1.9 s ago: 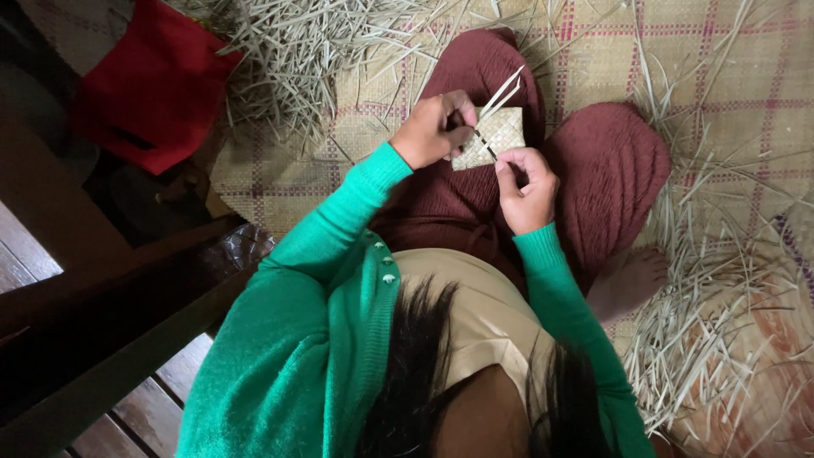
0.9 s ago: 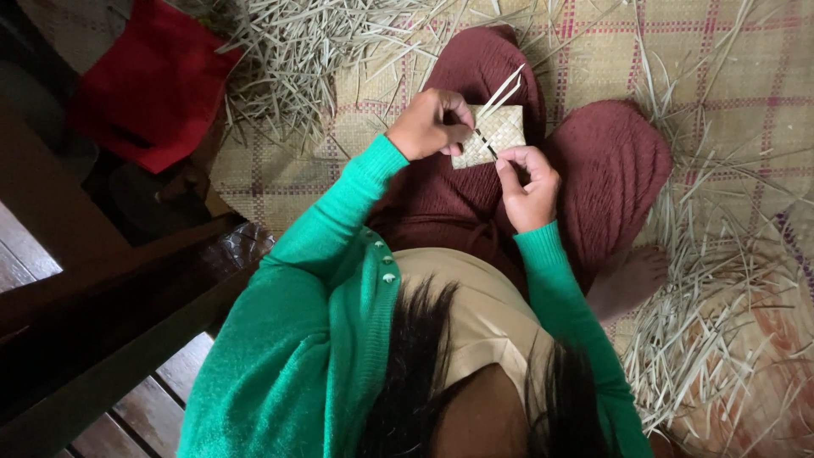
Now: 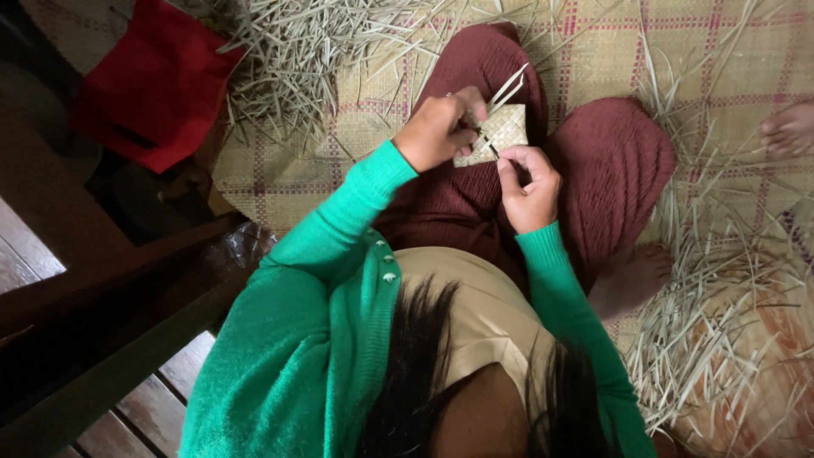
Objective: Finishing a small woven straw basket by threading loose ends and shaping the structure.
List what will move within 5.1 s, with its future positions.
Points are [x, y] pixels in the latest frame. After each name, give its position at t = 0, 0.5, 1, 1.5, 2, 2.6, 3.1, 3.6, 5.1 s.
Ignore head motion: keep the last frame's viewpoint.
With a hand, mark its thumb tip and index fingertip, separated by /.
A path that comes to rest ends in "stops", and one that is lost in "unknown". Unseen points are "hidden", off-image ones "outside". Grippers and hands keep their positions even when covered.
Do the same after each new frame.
small woven straw basket: [493, 135] [495, 133] [495, 132] [497, 112] [489, 111] [482, 98] [482, 95] [510, 86] [493, 116]
left hand: [472, 133]/[481, 117] [483, 136]/[485, 133] [483, 133]/[481, 130] [487, 149]/[468, 124] [476, 117]/[466, 125] [475, 99]/[448, 114] [471, 88]/[444, 101] [471, 88]/[475, 90] [482, 114]/[466, 135]
right hand: [500, 161]/[498, 156] [500, 161]/[495, 154] [509, 161]/[495, 146] [503, 159]/[502, 139] [497, 161]/[492, 136] [501, 178]/[486, 132] [497, 179]/[477, 135] [504, 183]/[505, 158] [481, 157]/[480, 159]

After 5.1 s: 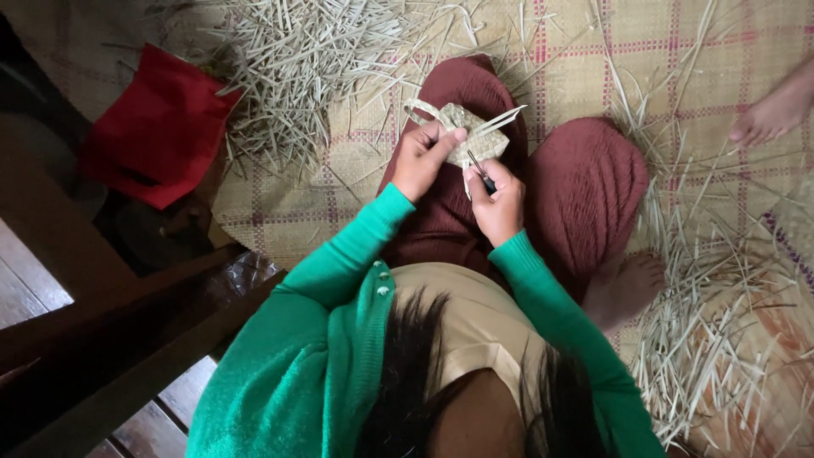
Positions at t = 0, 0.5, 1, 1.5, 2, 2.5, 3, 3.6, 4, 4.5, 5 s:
small woven straw basket: [472, 136] [478, 126] [487, 119] [476, 156] [487, 148] [492, 139] [494, 139] [494, 182] stops
dark-handled weaving awl: [482, 176] [483, 177] [486, 174] [544, 163] [533, 156] [500, 186] [492, 194] [537, 174] [536, 174] [532, 177] [529, 170]
left hand: [461, 135]/[448, 155] [486, 141]/[481, 147] [497, 130]/[477, 142] [494, 161]/[474, 152] [491, 175]/[480, 166] [501, 129]/[477, 150] [493, 152]/[475, 151] [494, 184]/[495, 176] [505, 171]/[507, 164] [495, 174]/[495, 171] [497, 167]/[498, 164]
right hand: [466, 175]/[466, 177] [470, 169]/[469, 178] [470, 166]/[468, 169] [511, 154]/[520, 137] [507, 141]/[506, 150] [479, 177]/[476, 193] [474, 183]/[476, 185] [514, 173]/[517, 168] [513, 174]/[515, 167] [512, 168]/[512, 172] [511, 166]/[512, 162]

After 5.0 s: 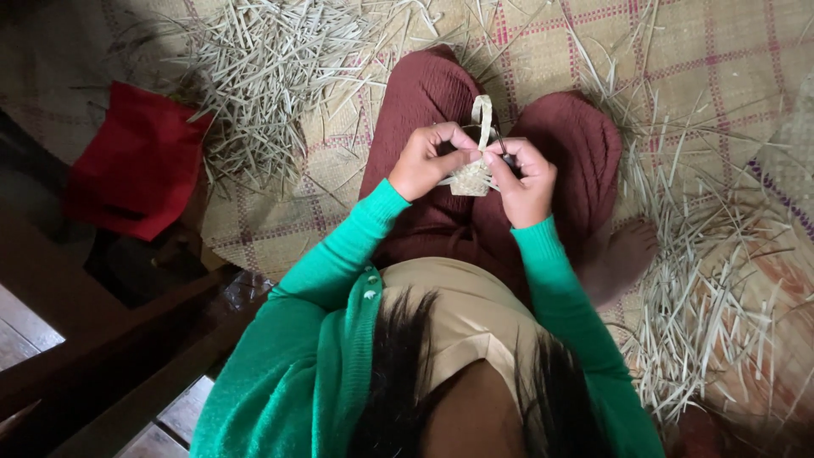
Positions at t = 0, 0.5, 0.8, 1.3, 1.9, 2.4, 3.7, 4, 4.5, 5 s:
small woven straw basket: [471, 172] [468, 172] [467, 173] [465, 174] [463, 177] [465, 175] [464, 187] [474, 188] stops
dark-handled weaving awl: [507, 158] [502, 158] [500, 161] [498, 165] [489, 182] [486, 188] [537, 151] [526, 156] stops
left hand: [474, 159]/[474, 155] [476, 161]/[474, 156] [471, 164]/[470, 157] [471, 165]/[470, 160] [468, 166]/[468, 161] [472, 144]/[471, 156] [483, 163]/[505, 137] [482, 160]/[495, 136] [480, 155]/[485, 156] [478, 146]/[482, 148]
right hand: [490, 156]/[490, 152] [486, 156]/[484, 159] [486, 157]/[483, 162] [482, 160]/[482, 162] [466, 180]/[474, 177] [464, 179]/[468, 181] [507, 160]/[515, 143] [498, 151]/[502, 141] [494, 147]/[490, 147] [499, 144]/[513, 136]

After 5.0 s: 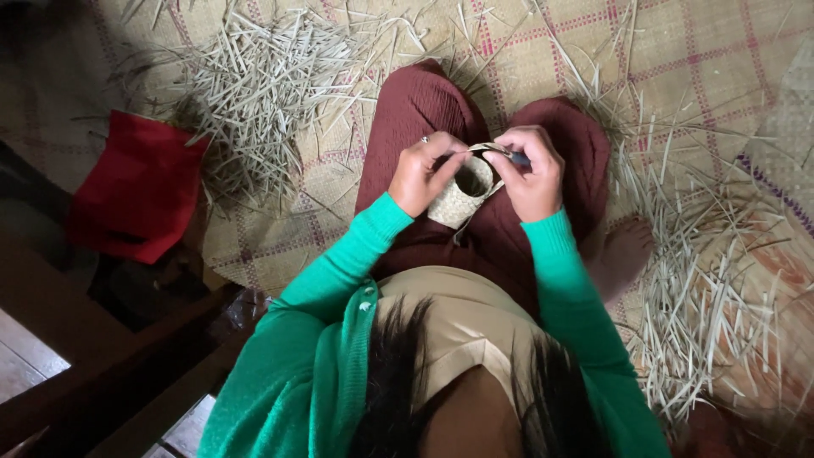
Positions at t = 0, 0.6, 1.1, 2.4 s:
small woven straw basket: [462, 192] [462, 185] [483, 160] [483, 150]
dark-handled weaving awl: [515, 156] [548, 145] [521, 151] [528, 150]
left hand: [464, 155]/[468, 156] [468, 161]/[469, 138] [489, 176]/[486, 160] [470, 149]/[475, 141]
right hand: [485, 151]/[498, 143] [496, 151]/[521, 131] [494, 160]/[497, 153] [504, 140]/[502, 118]

